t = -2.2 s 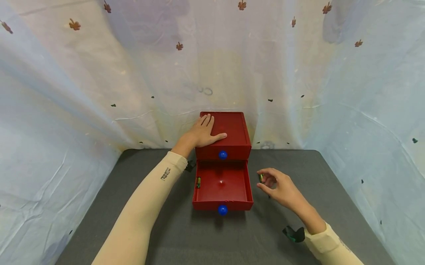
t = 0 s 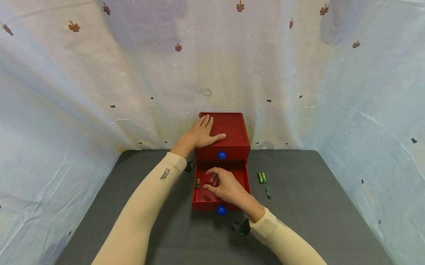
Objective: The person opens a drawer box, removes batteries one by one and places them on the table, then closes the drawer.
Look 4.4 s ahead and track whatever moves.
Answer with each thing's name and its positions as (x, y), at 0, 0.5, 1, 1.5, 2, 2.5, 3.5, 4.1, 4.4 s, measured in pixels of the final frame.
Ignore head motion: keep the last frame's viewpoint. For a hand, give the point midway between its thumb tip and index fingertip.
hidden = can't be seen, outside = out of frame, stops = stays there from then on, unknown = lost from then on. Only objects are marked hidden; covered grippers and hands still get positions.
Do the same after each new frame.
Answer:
green and yellow battery: (198, 183) (198, 183) (198, 183) (198, 182) (198, 184) (198, 186) (206, 179) (214, 177) (218, 176)
right hand: (202, 182) (199, 182) (195, 181) (195, 183) (194, 186) (194, 188) (203, 181) (211, 180) (214, 179)

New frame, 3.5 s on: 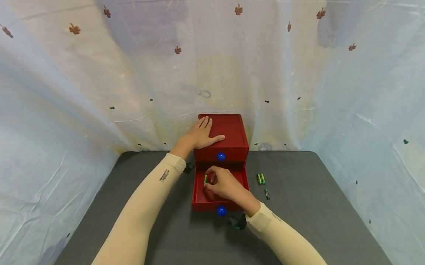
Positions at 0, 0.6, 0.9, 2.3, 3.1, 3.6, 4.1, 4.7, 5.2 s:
green and yellow battery: (205, 180) (213, 178) (217, 177) (246, 175) (261, 185) (265, 189) (265, 191) stops
right hand: (202, 181) (210, 181) (213, 180) (244, 178) (260, 188) (263, 191) (263, 193) stops

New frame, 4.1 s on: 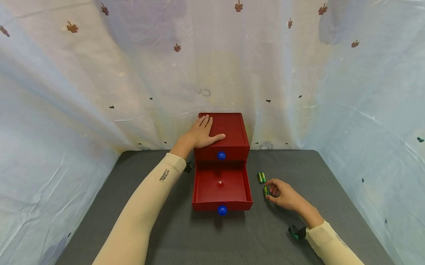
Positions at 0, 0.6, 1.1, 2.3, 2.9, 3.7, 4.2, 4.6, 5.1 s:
right hand: (264, 192) (262, 194) (262, 194) (262, 198) (252, 209) (243, 223) (235, 226) (227, 224) (222, 222)

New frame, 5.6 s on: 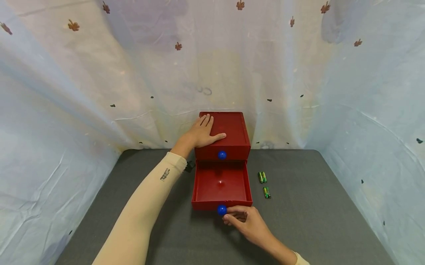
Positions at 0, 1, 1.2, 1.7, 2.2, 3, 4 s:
red drawer with blue knob: (222, 187) (222, 183) (222, 181) (222, 176) (222, 173) (222, 169) (222, 166)
right hand: (221, 218) (220, 207) (219, 204) (219, 194) (219, 187) (219, 178) (219, 172)

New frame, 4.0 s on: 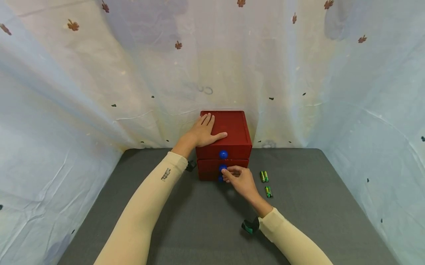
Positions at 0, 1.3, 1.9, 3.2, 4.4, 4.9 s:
right hand: (220, 172) (222, 181) (219, 182) (218, 181) (218, 185) (217, 191)

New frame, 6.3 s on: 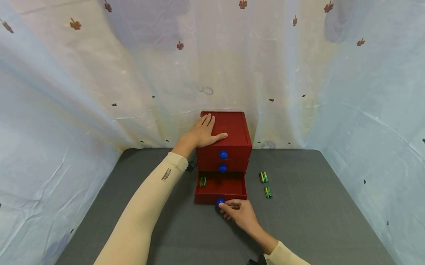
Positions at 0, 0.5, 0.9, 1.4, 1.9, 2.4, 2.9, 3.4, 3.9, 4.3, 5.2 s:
red drawer with blue knob: (221, 188) (222, 192) (222, 194) (222, 197) stops
right hand: (217, 207) (219, 214) (218, 218) (220, 223) (219, 227) (221, 229) (222, 223) (217, 205) (210, 193) (206, 191) (202, 193)

